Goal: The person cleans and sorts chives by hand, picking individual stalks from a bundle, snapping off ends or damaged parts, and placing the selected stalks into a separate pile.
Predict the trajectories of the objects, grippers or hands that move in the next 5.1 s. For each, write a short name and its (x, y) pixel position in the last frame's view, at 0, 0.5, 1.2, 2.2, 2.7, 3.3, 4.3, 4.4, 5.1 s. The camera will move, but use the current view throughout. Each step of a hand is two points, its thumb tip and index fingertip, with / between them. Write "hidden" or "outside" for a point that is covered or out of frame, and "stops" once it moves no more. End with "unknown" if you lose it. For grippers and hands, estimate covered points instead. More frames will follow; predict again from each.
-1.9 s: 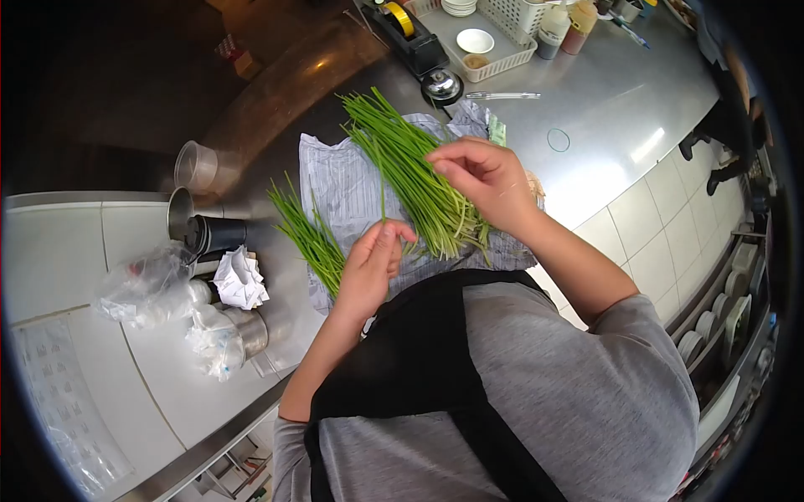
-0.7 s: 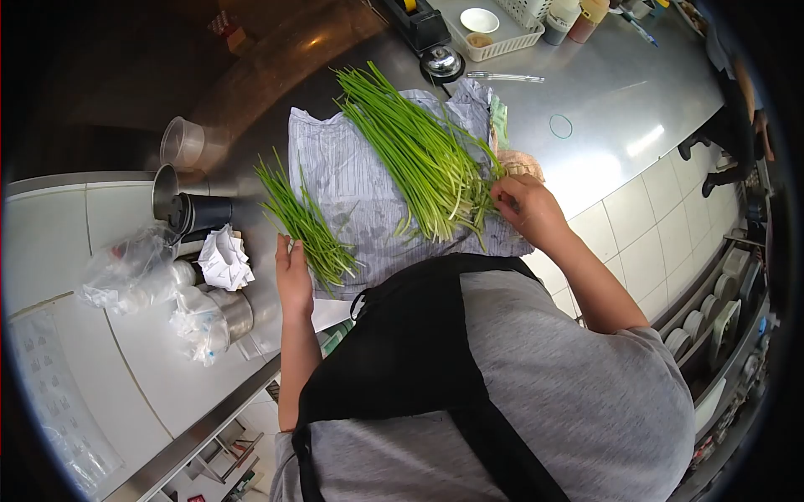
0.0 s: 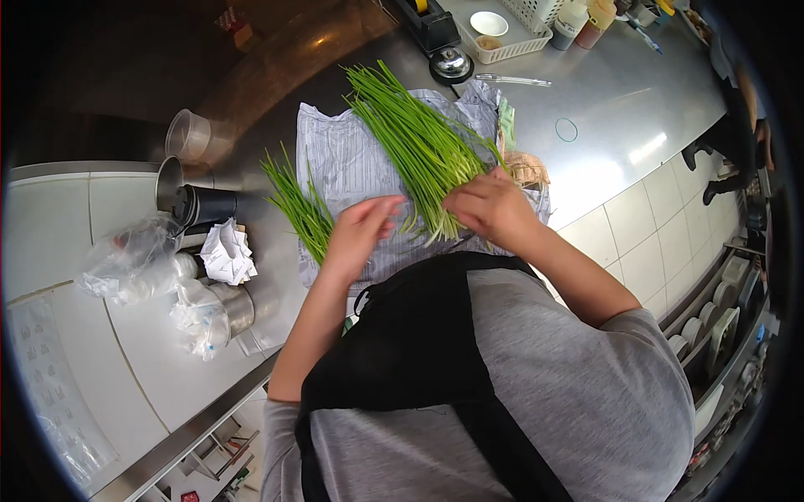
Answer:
green chive stalk: hidden (377, 144) (358, 165) (417, 165) (424, 228) hidden hidden hidden hidden
left hand: (388, 203)/(399, 200) (426, 177)/(436, 173) (403, 180)/(412, 173) (407, 212)/(415, 194) (421, 237)/(431, 224) (319, 225)/(300, 208) (419, 189)/(426, 178) (419, 194)/(428, 182) (410, 186)/(418, 173)
right hand: (459, 212)/(451, 204) (450, 210)/(446, 200) (479, 192)/(471, 195) (510, 176)/(509, 166) (496, 180)/(490, 169) (503, 188)/(500, 175) (517, 189)/(514, 157) (519, 196)/(519, 162) (447, 205)/(445, 194)

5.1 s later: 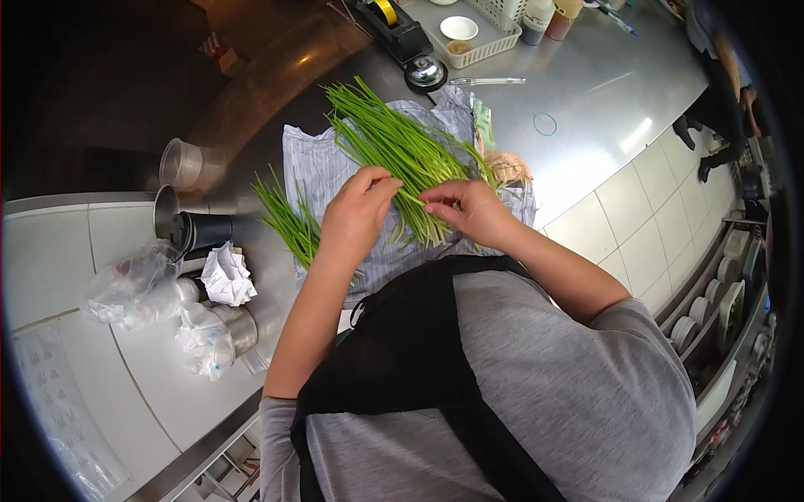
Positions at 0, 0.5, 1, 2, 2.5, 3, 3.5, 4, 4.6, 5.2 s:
green chive stalk: (377, 176) (371, 177) (356, 193) (355, 141) (408, 185) (387, 235) (378, 239) (374, 251) hidden hidden
left hand: (390, 196)/(396, 183) (398, 195)/(400, 196) (378, 193)/(381, 189) (359, 170)/(374, 166) (385, 216)/(400, 213) (364, 265)/(363, 255) (360, 265)/(367, 263) (357, 270)/(361, 274) (303, 262)/(294, 254) (401, 202)/(390, 198)
right hand: (428, 211)/(426, 200) (415, 208)/(410, 207) (432, 177)/(425, 180) (440, 194)/(434, 203) (437, 173)/(425, 140) (449, 194)/(435, 180) (441, 196)/(429, 190) (432, 237)/(430, 239) (474, 198)/(472, 190) (424, 221)/(421, 211)

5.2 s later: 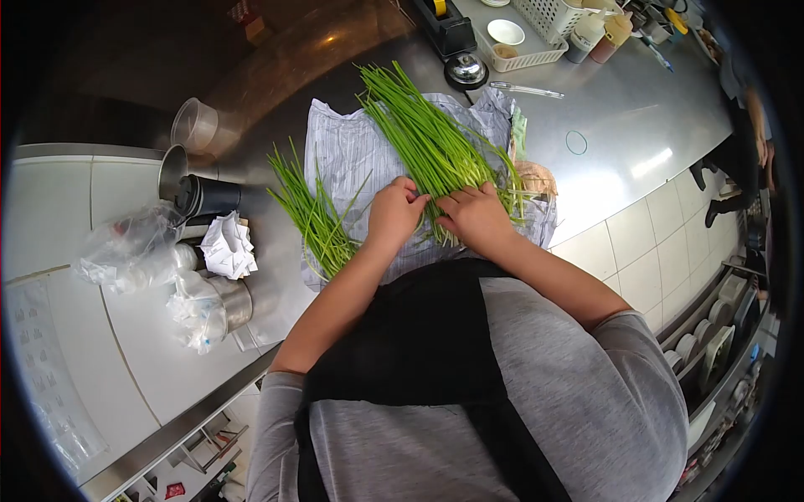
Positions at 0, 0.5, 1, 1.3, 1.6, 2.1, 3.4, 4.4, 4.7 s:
green chive stalk: (412, 178) (383, 164) (382, 156) (379, 158) (440, 179) (368, 210) hidden hidden hidden
green chive stalk: hidden hidden hidden hidden hidden hidden (399, 183) (385, 137) (431, 150)
left hand: (425, 197)/(414, 191) (400, 185)/(400, 182) (394, 171)/(399, 164) (397, 176)/(405, 167) (425, 210)/(428, 198) (371, 222)/(370, 210) (438, 219)/(446, 210) (384, 140)/(414, 140) (409, 173)/(426, 181)
right hand: (447, 220)/(445, 209) (430, 214)/(427, 217) (444, 220)/(443, 234) (492, 165)/(490, 182) (477, 167)/(460, 146) (503, 163)/(498, 161) (480, 195)/(485, 187) (446, 207)/(441, 199) (481, 142)/(479, 124)

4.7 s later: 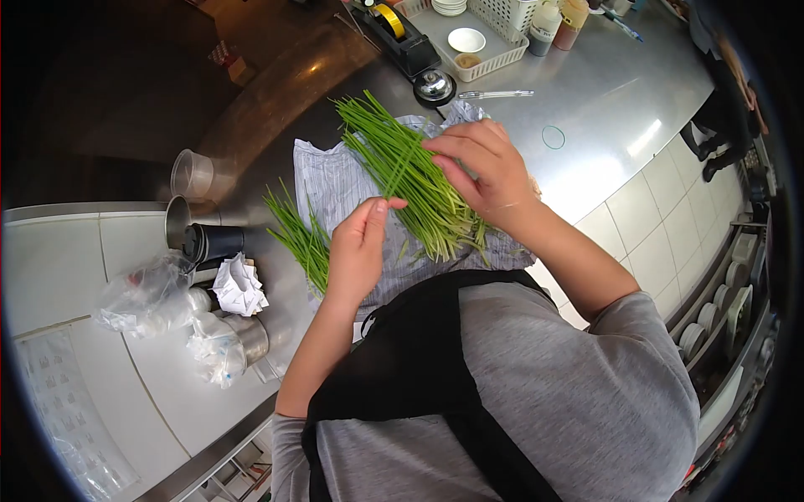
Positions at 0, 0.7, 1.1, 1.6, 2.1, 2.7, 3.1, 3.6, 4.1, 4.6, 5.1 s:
green chive stalk: (396, 178) (317, 232) hidden hidden hidden hidden hidden hidden hidden hidden hidden
green chive stalk: hidden hidden hidden (428, 211) (443, 216) (480, 170) (466, 155) (391, 185) (370, 179) (426, 214) (350, 260)
left hand: (381, 203)/(400, 206) (309, 232)/(315, 220) (295, 243)/(280, 233) (417, 212)/(428, 213) (433, 222)/(433, 201) (455, 257)/(452, 230) (445, 217)/(449, 204) (380, 167)/(396, 166) (364, 178)/(385, 167) (404, 236)/(414, 223) (354, 258)/(367, 247)
right hand: (439, 163)/(433, 147) (492, 183)/(490, 176) (448, 229)/(446, 223) (440, 223)/(441, 222) (451, 214)/(447, 214) (482, 156)/(473, 159) (472, 167)/(458, 172) (423, 243)/(426, 244) (478, 211)/(475, 206) (474, 192)/(463, 166) (479, 186)/(467, 188)

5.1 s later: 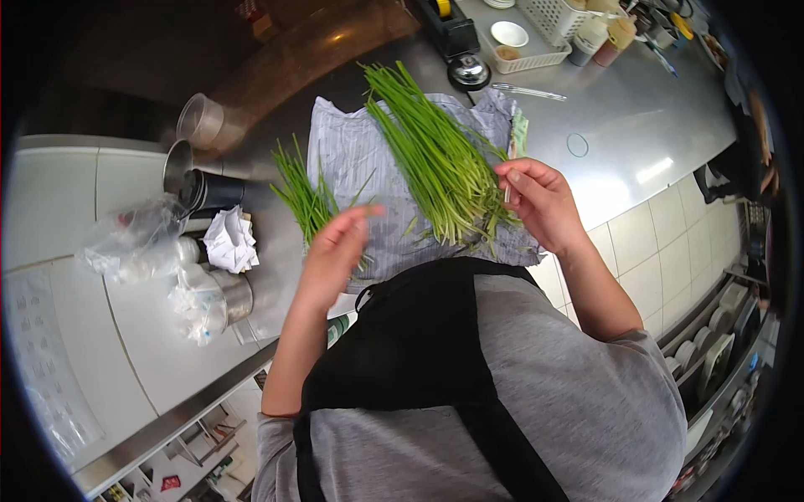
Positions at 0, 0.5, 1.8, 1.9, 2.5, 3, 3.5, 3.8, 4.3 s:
green chive stalk: hidden hidden (425, 167) (425, 167) (414, 167) (410, 157) (403, 158) (403, 158) (415, 171)
left hand: (366, 224)/(380, 216) (318, 184)/(295, 165) (458, 183)/(429, 145) (455, 182)/(427, 145) (430, 173)/(403, 145) (452, 180)/(420, 143) (431, 171)/(397, 140) (443, 179)/(408, 141) (435, 180)/(412, 143)
right hand: (508, 175)/(497, 174) (511, 191)/(512, 183) (464, 202)/(463, 200) (465, 199)/(463, 197) (530, 167)/(524, 170) (473, 192)/(473, 192) (502, 202)/(503, 203) (512, 183)/(518, 176) (493, 190)/(487, 193)

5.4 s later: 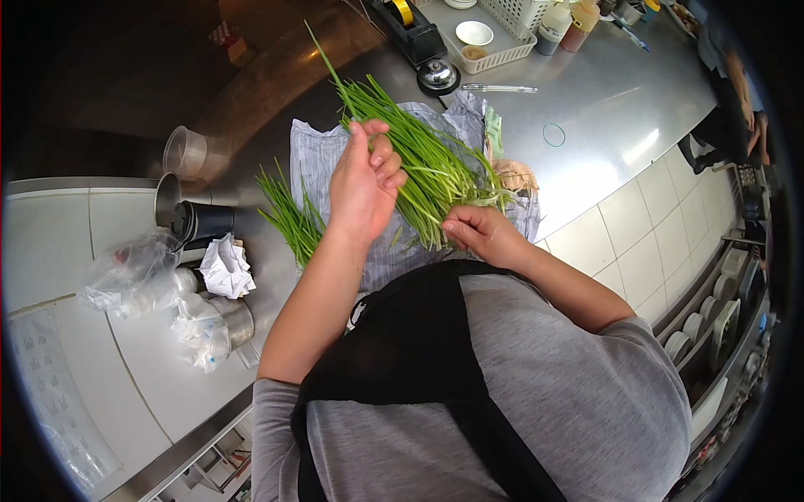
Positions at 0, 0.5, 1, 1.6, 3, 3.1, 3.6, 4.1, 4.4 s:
green chive stalk: (356, 125) (397, 133) (431, 169) hidden hidden hidden hidden hidden hidden
green chive stalk: hidden hidden hidden (388, 175) (373, 165) (333, 194) hidden hidden hidden
green chive stalk: hidden hidden hidden hidden hidden hidden (407, 167) (401, 171) (366, 157)
left hand: (351, 125)/(387, 130) (391, 148)/(412, 139) (412, 186)/(430, 171) (289, 223)/(279, 213) (376, 157)/(398, 153) (340, 175)/(351, 164) (292, 236)/(281, 228) (378, 201)/(388, 196) (396, 182)/(400, 173)
right hand: (446, 224)/(453, 237) (491, 173)/(484, 164) (490, 108)/(474, 92) (408, 175)/(406, 169) (432, 223)/(438, 219) (446, 200)/(451, 194) (416, 191)/(424, 184) (417, 195)/(416, 194) (427, 215)/(421, 208)

